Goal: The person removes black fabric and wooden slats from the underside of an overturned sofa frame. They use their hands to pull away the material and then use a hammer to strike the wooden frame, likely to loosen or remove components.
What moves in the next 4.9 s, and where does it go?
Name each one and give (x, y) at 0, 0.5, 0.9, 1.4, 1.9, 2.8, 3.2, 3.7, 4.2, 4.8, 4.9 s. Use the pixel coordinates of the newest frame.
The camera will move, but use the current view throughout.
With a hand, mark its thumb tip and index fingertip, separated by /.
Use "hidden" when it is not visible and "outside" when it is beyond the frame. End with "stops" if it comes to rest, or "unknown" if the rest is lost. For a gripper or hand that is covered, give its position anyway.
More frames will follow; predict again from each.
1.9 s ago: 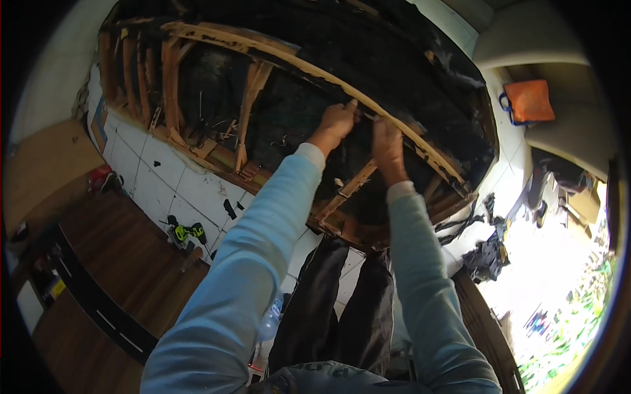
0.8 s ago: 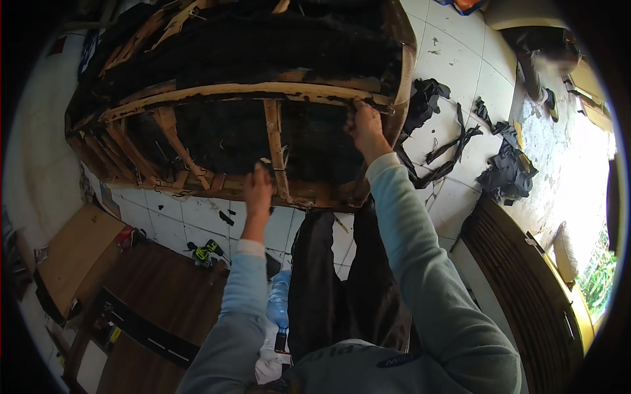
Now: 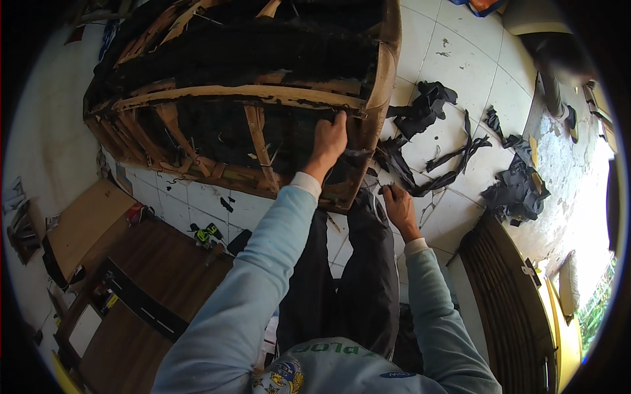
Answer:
thin black fabric strip: (380, 187) (375, 183) (486, 227) hidden hidden hidden hidden hidden hidden hidden hidden
left hand: (345, 117)/(343, 138) (385, 192)/(392, 195) (264, 127)/(273, 140) (144, 102)/(155, 102) (139, 98)/(152, 81) (147, 101)/(163, 86) (142, 102)/(156, 93) (124, 103)/(140, 89) (128, 106)/(147, 95) stops
right hand: (385, 187)/(389, 194) (388, 202)/(383, 194) (476, 244)/(485, 234) (215, 143)/(214, 136) (192, 74)/(208, 72) (198, 76)/(212, 81) (202, 78)/(215, 82) (202, 76)/(215, 81) (208, 80)/(222, 82) stops

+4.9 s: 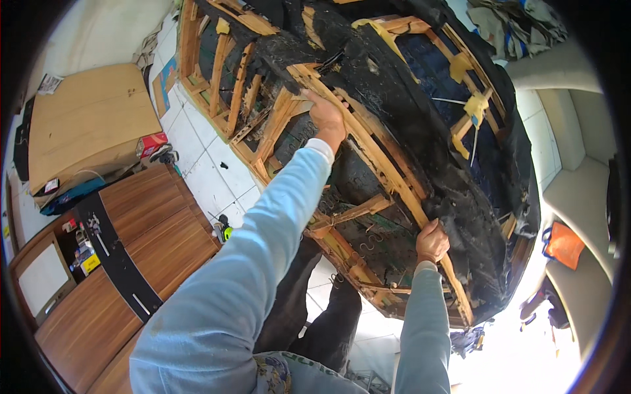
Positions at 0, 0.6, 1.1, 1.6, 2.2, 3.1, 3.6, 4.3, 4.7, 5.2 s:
wooden sofa frame with black fabric: (375, 158) (366, 155) (368, 157) (372, 157) (367, 156) (363, 156) (366, 155) (363, 153) (360, 149) (358, 144)
small black fabric patch: (280, 71) (280, 71) (280, 71) (280, 71) (280, 71) (280, 71) (280, 71) (292, 73) (281, 60) (262, 37)
splintered piece of wooden slat: (353, 143) (344, 138) (363, 149) (355, 137) (327, 186) stops
left hand: (305, 88)/(334, 93) (330, 133)/(327, 140) (359, 124)/(357, 129) (345, 125)/(344, 134) (317, 137)/(313, 137) (310, 75)/(311, 86) (312, 85)/(316, 96) (296, 65)/(288, 77) (276, 61)/(284, 65) (255, 32)/(266, 37)

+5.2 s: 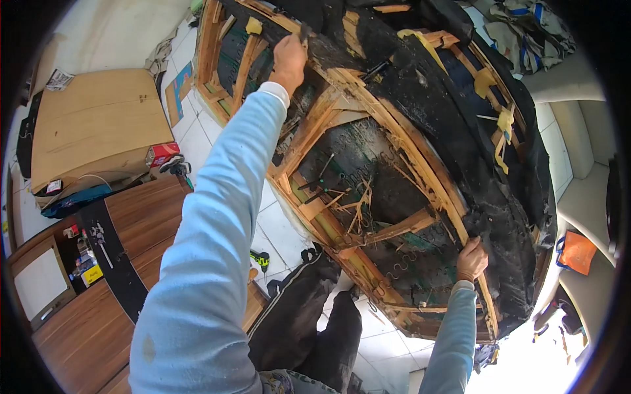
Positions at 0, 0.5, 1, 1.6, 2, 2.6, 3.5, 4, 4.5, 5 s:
wooden sofa frame with black fabric: (394, 160) (406, 161) (397, 160) (401, 164) (401, 161) (401, 156) (399, 156) (360, 129) (338, 118) (403, 141)
small black fabric patch: (304, 39) (318, 60) (324, 59) (322, 55) (322, 54) (279, 219) stops
left hand: (296, 34)/(307, 41) (278, 45)/(287, 44) (337, 45)/(310, 31) (317, 36)/(310, 32) (324, 46)/(310, 44) (310, 68)/(291, 81) (292, 47)/(281, 47) (281, 21)/(291, 28) (252, 153)/(252, 165) (275, 179)/(294, 185)
right hand: (477, 237)/(473, 244) (477, 237)/(474, 244) (476, 241)/(472, 248) (473, 239)/(468, 245) (472, 236)/(468, 243) (474, 237)/(471, 244) (479, 232)/(476, 239) (407, 83)/(409, 97) (408, 84)/(423, 105) (324, 131)/(333, 124)

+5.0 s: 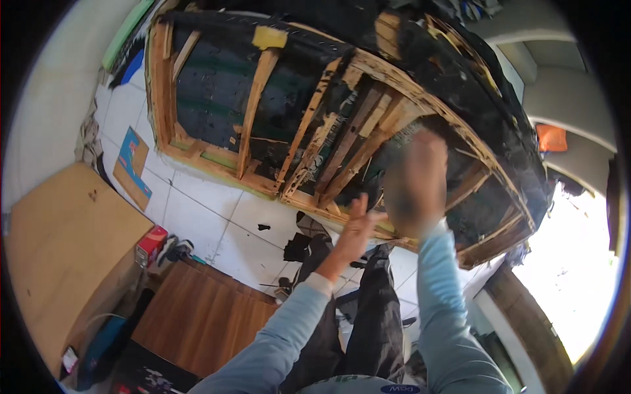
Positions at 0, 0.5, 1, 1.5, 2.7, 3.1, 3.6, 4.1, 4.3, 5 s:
left hand: (363, 213)/(375, 208) (362, 230)/(363, 211) (355, 224)/(367, 203) (337, 279)/(332, 267) (462, 315)/(461, 309) (484, 326)/(478, 322) (470, 324)/(468, 317) (480, 316)/(479, 309) (477, 315)/(476, 308) (499, 316)/(500, 309)
right hand: (416, 147)/(421, 137) (386, 241)/(366, 238) (411, 299)/(414, 295) (403, 341)/(398, 335) (476, 362)/(480, 363) outside outside outside outside outside

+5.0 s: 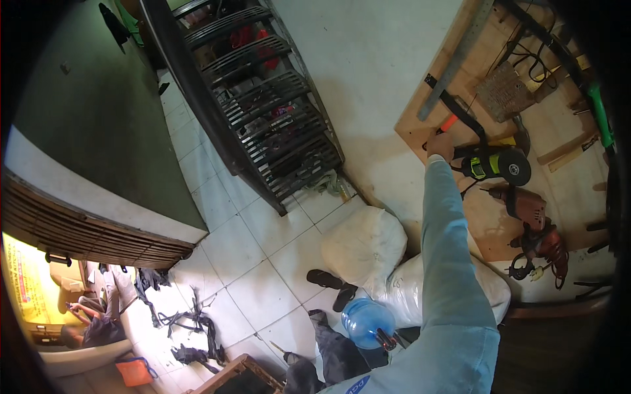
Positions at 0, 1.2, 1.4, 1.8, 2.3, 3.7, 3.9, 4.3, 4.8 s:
hammer with orange and black handle: (447, 125) (450, 126) (458, 102) (462, 65) (324, 139) outside outside outside outside
left hand: outside (240, 379)/(239, 375) (238, 382)/(238, 378) (238, 382)/(239, 380) (272, 338)/(265, 330) outside outside stops
right hand: (432, 128)/(439, 136) (462, 82)/(464, 76) (464, 64)/(464, 58) (474, 28)/(472, 19) (328, 86)/(314, 56) outside outside outside outside

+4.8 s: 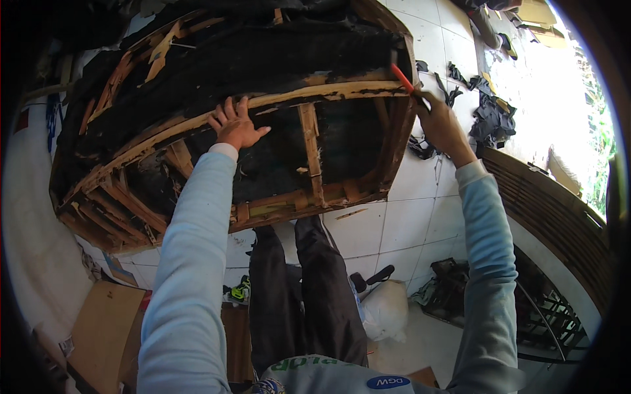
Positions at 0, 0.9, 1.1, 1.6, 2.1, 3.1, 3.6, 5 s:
hammer with orange and black handle: (404, 81) (233, 103) (187, 105) (197, 114) (167, 144) (199, 129) (157, 136) (136, 159)
left hand: (265, 128)/(240, 97) (246, 228)/(241, 215) (249, 249)/(248, 240) (246, 301)/(241, 298) (240, 294)/(241, 292) (231, 297)/(233, 295) (230, 296)/(235, 295) (245, 310)/(250, 307)
right hand: (419, 106)/(417, 90) (252, 113)/(250, 92) (208, 129)/(202, 108) (208, 133)/(215, 120) (187, 155)/(177, 137) (213, 158)/(219, 143) (169, 174)/(177, 165) (150, 170)/(142, 152)

